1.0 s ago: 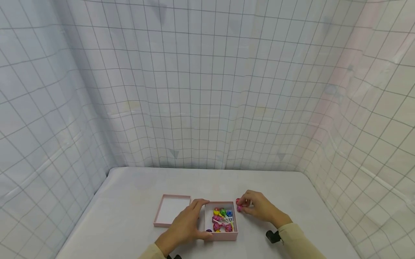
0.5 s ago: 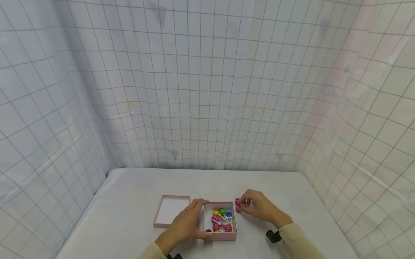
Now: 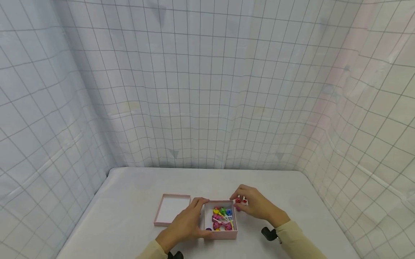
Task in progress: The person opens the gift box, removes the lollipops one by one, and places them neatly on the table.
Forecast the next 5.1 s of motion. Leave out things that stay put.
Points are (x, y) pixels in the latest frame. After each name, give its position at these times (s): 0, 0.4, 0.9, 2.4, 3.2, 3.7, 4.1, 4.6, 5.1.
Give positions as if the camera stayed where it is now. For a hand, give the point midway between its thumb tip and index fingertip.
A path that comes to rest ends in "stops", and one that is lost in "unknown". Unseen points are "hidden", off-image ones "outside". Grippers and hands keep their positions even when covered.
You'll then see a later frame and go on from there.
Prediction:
pink lollipop: (216, 218) (216, 218) (216, 218) (213, 217) (215, 212) (218, 209) (219, 207) (222, 208) (227, 207)
right hand: (226, 203) (215, 209) (209, 218) (204, 222) (207, 217) (209, 214) (211, 209) (212, 210) (217, 209)

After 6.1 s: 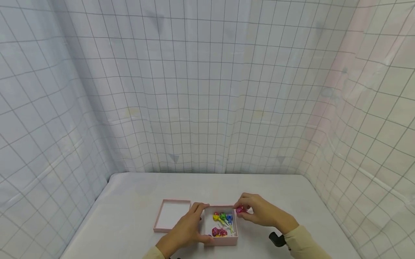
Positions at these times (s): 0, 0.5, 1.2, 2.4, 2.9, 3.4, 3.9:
pink lollipop: (239, 210) (241, 212) (242, 216) (241, 219) (241, 219) (241, 219) hidden
right hand: (230, 212) (232, 214) (234, 217) (233, 221) (235, 218) (229, 211) (219, 216)

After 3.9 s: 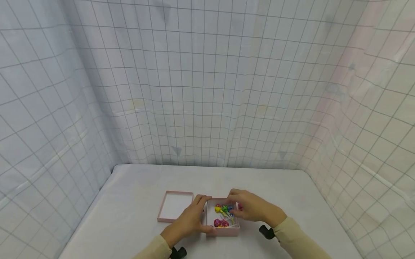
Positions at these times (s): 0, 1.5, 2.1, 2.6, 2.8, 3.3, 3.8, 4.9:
pink lollipop: (225, 224) (223, 224) (223, 222) (221, 217) (222, 215) (223, 210) (228, 208) (238, 205)
right hand: (221, 209) (218, 224) (215, 219) (215, 215) (215, 214) (218, 210) (219, 208) (229, 207)

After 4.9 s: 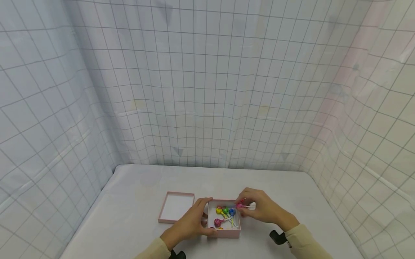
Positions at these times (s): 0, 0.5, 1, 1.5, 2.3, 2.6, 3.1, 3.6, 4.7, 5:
pink lollipop: (239, 206) (243, 209) (246, 211) (247, 215) (247, 220) stops
right hand: (230, 208) (235, 209) (239, 212) (239, 216) (239, 221) (238, 222) (238, 221) (239, 221) (233, 212) (228, 210)

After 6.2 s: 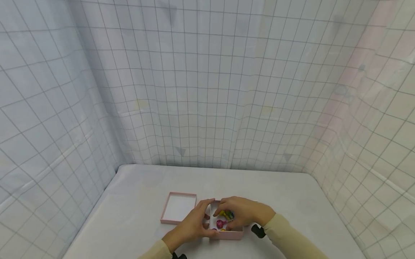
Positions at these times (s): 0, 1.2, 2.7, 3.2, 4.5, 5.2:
pink lollipop: (220, 224) (220, 224) (217, 218) (218, 215) (231, 214) (239, 214)
right hand: (214, 223) (211, 225) (209, 220) (211, 216) (223, 214) (231, 215)

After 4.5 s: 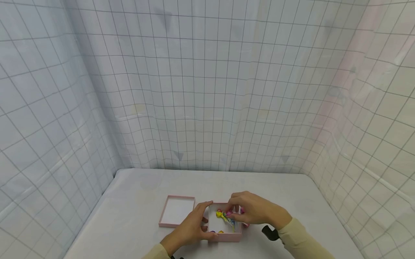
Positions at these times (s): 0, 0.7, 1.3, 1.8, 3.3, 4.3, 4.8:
pink lollipop: (229, 214) (237, 215) (243, 217) (248, 219) (248, 228) (248, 233) (248, 232)
right hand: (220, 215) (228, 216) (235, 217) (241, 219) (239, 229) (240, 231) (240, 225)

